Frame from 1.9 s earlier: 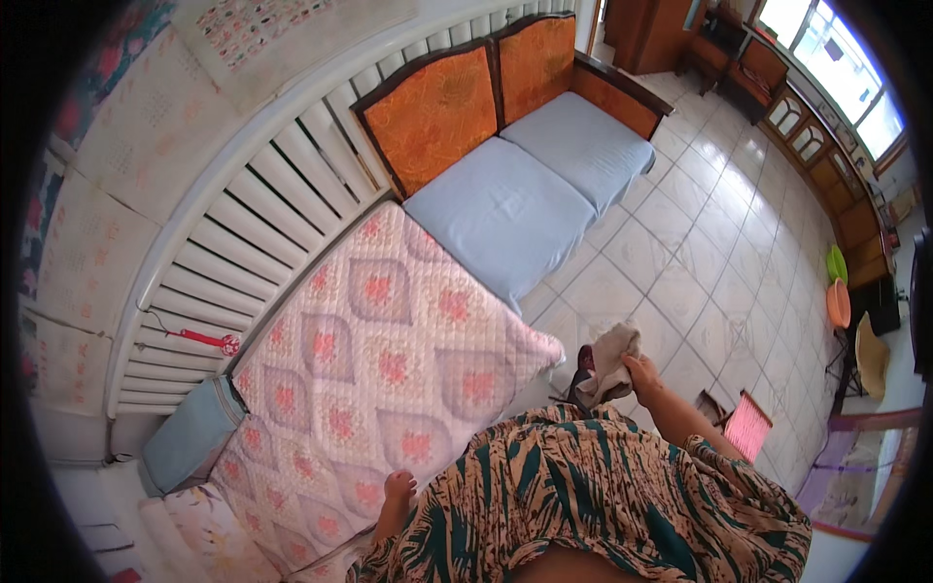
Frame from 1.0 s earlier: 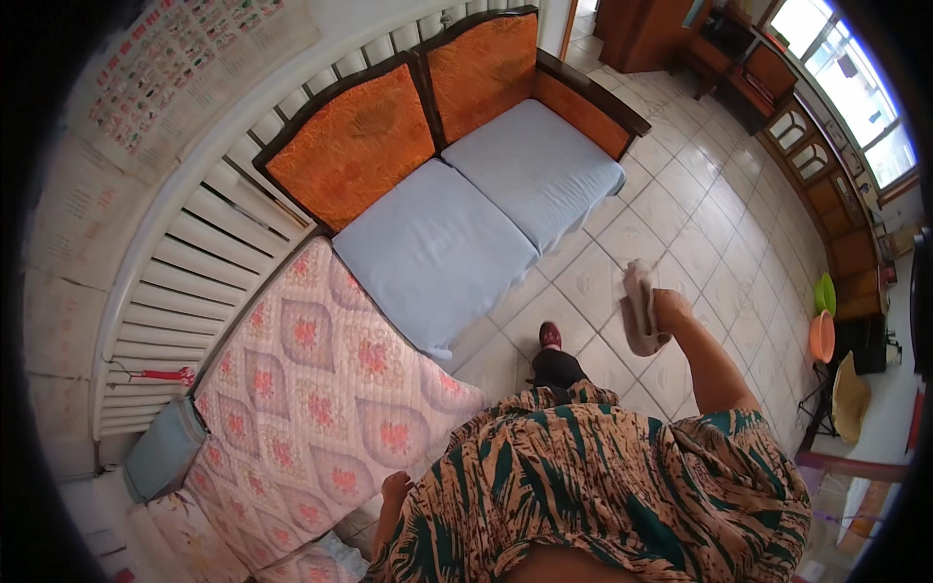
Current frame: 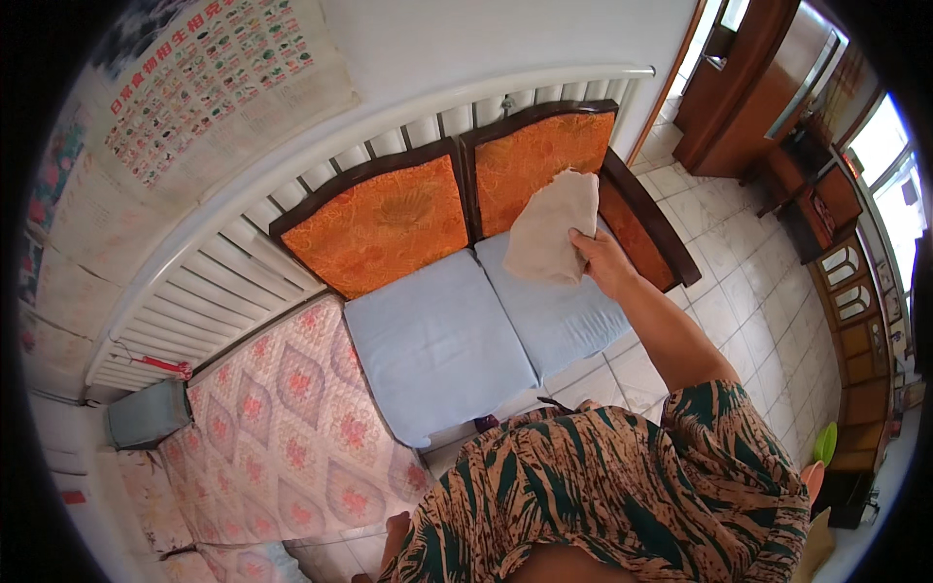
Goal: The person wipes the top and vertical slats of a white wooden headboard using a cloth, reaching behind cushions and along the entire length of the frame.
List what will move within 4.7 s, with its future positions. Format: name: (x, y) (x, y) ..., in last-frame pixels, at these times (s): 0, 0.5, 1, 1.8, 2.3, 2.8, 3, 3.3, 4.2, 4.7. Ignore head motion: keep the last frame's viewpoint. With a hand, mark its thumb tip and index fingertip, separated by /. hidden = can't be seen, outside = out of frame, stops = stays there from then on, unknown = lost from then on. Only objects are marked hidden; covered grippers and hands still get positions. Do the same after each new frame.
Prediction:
beige cleaning cloth: (553, 229) (528, 191) (508, 113) (493, 88) (502, 94) (521, 92) (559, 83) (587, 93) (525, 113) (617, 92)
left hand: (416, 503)/(414, 504) (428, 468)/(428, 464) (496, 451)/(498, 454) (487, 459)/(488, 462) (446, 368)/(442, 369) (453, 114)/(441, 98) (443, 135)/(429, 108) (409, 168)/(400, 144) (397, 176)/(392, 153) (402, 174)/(397, 150)
right hand: (570, 230)/(563, 228) (558, 162)/(546, 165) (528, 82)/(516, 93) (482, 84)/(480, 78) (474, 114)/(468, 89) (499, 115)/(495, 86) (538, 106)/(534, 76) (571, 115)/(566, 85) (503, 137)/(496, 110) (603, 107)/(600, 80)

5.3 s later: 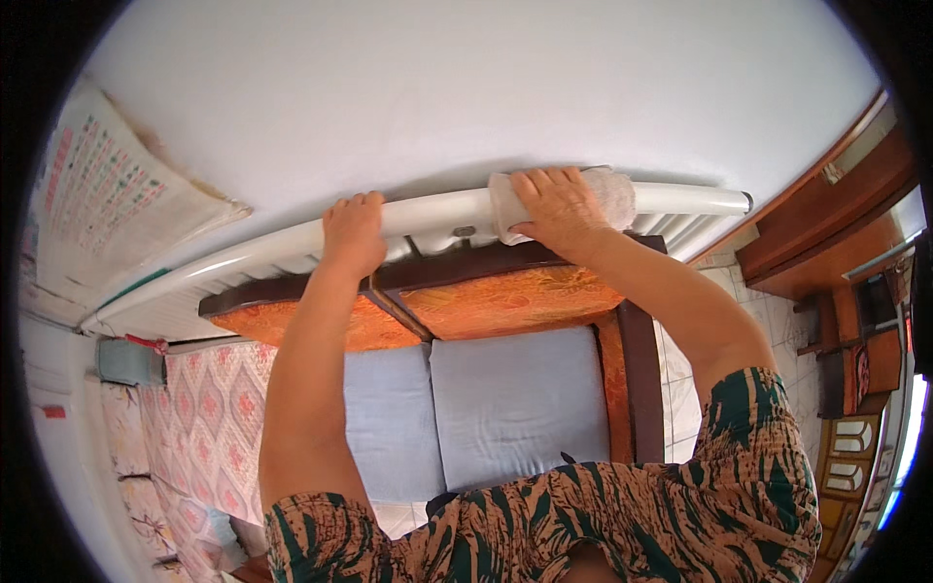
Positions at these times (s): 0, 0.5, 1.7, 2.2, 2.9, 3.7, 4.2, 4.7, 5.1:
beige cleaning cloth: (563, 203) (477, 206) (384, 209) (538, 197) (299, 237) (206, 266) (203, 278) (210, 270) (186, 280)
left hand: (369, 239)/(375, 209) (369, 283)/(344, 243) (394, 559)/(390, 555) (401, 564)/(403, 557) (332, 517)/(335, 514) (221, 411)/(213, 392) (194, 285)/(182, 262) (214, 287)/(200, 261) (193, 295)/(173, 271)
right hand: (517, 229)/(516, 181) (432, 234)/(438, 186) (360, 227)/(349, 183) (507, 211)/(501, 157) (292, 255)/(279, 211) (195, 291)/(189, 254) (242, 279)/(225, 244) (241, 278)/(245, 240) (244, 279)/(249, 245)

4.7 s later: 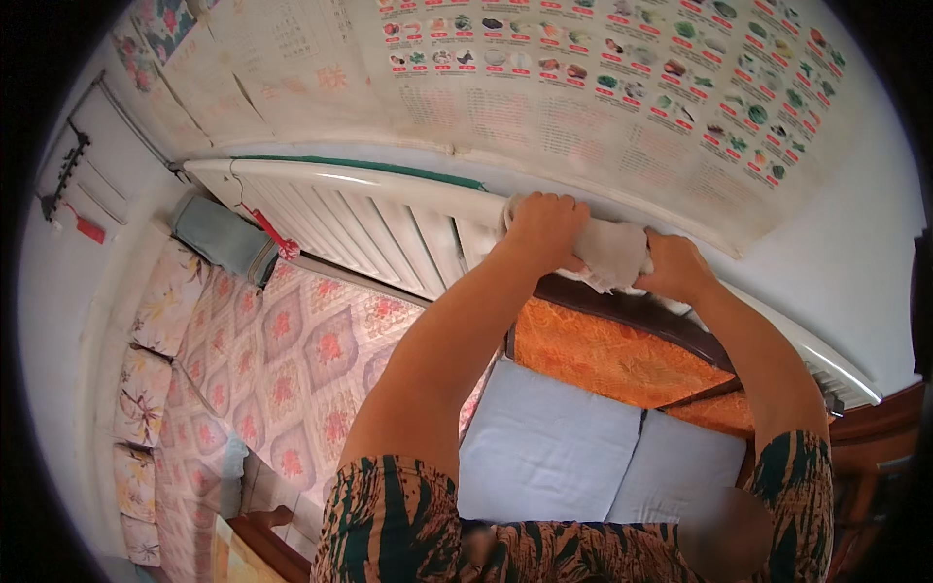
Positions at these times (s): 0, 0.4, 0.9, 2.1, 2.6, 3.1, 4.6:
beige cleaning cloth: (586, 243) (533, 227) (352, 182) (508, 227) (324, 206) (480, 251) (391, 241)
left hand: (576, 264)/(572, 222) (520, 247)/(520, 201) (361, 204)/(351, 161) (499, 231)/(507, 196) (321, 196)/(331, 194) (510, 251)/(482, 239) (403, 246)/(394, 236)
right hand: (632, 282)/(645, 246) (641, 288)/(659, 258) stops

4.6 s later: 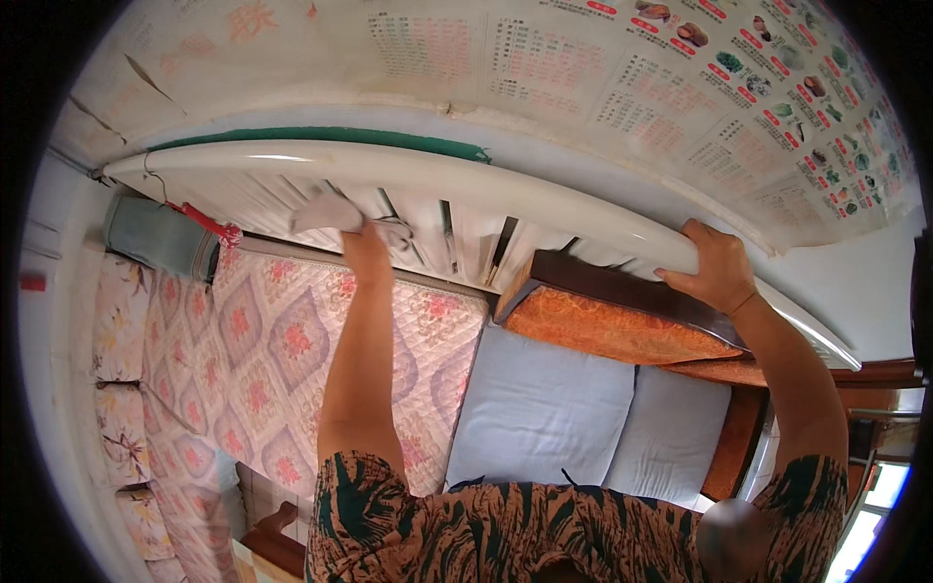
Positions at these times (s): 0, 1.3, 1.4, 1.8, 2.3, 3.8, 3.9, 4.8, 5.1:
beige cleaning cloth: (347, 217) (449, 238) (466, 252) (455, 270) (462, 290) hidden hidden (505, 169) (466, 173)
left hand: (362, 222)/(349, 210) (485, 255)/(464, 229) (496, 262)/(475, 234) (480, 282)/(465, 265) (473, 299)/(463, 287) (430, 159)/(437, 131) (435, 159)/(442, 130) (445, 168)/(448, 144) (428, 180)/(447, 149)
right hand: (665, 272)/(688, 241) (660, 271)/(682, 236) (660, 271)/(682, 237) (665, 276)/(689, 246) (666, 277)/(690, 247) (617, 231)/(632, 187) (606, 226)/(623, 184) (589, 235)/(605, 205) (578, 254)/(596, 213)

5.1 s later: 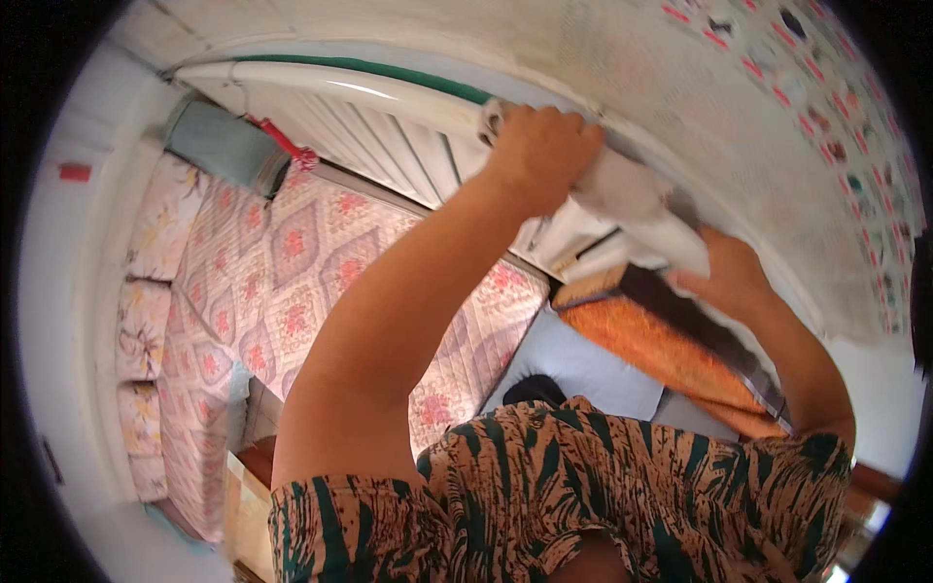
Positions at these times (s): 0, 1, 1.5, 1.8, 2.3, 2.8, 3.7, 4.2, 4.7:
beige cleaning cloth: (590, 168) (577, 166) (580, 166) (589, 164) (367, 71) (281, 58) (328, 88) (289, 111) (349, 162)
left hand: (552, 162)/(578, 139) (558, 176)/(586, 144) (553, 175)/(584, 145) (579, 193)/(626, 146) (386, 105)/(374, 64) (299, 62)/(279, 48) (348, 92)/(327, 95) (281, 107)/(294, 110) (337, 156)/(351, 148)
right hand: (668, 276)/(692, 242) (622, 244)/(627, 201) (614, 239)/(629, 206) (627, 238)/(647, 218) (573, 203)/(573, 135) (521, 170)/(525, 115) (522, 169)/(524, 113) (532, 177)/(536, 121) (544, 185)/(544, 126)

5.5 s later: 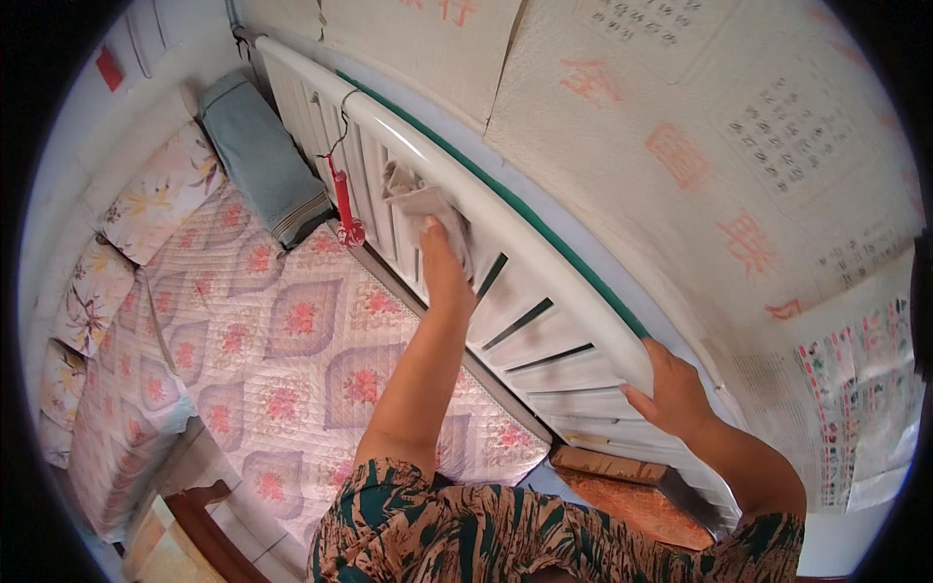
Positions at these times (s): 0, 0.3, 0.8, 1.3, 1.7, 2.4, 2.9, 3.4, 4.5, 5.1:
beige cleaning cloth: (426, 211) (441, 261) (457, 313) (451, 333) (482, 325) (499, 330) (481, 364) (487, 388) (538, 381) (513, 360)
left hand: (429, 221)/(442, 211) (443, 266)/(446, 260) (453, 305)/(468, 301) (453, 322)/(467, 316) (480, 321)/(497, 320) (512, 336)/(492, 317) (491, 366)/(489, 363) (501, 379)/(494, 374) (550, 391)/(539, 358) (525, 376)/(521, 354)
right hand: (627, 390)/(645, 343) (621, 384)/(641, 337) (626, 391)/(646, 345) (626, 403)/(644, 352) (623, 388)/(643, 344) (684, 469)/(710, 434) (692, 490)/(714, 467) (690, 490)/(709, 467) (682, 480)/(700, 462) (681, 476)/(698, 458)

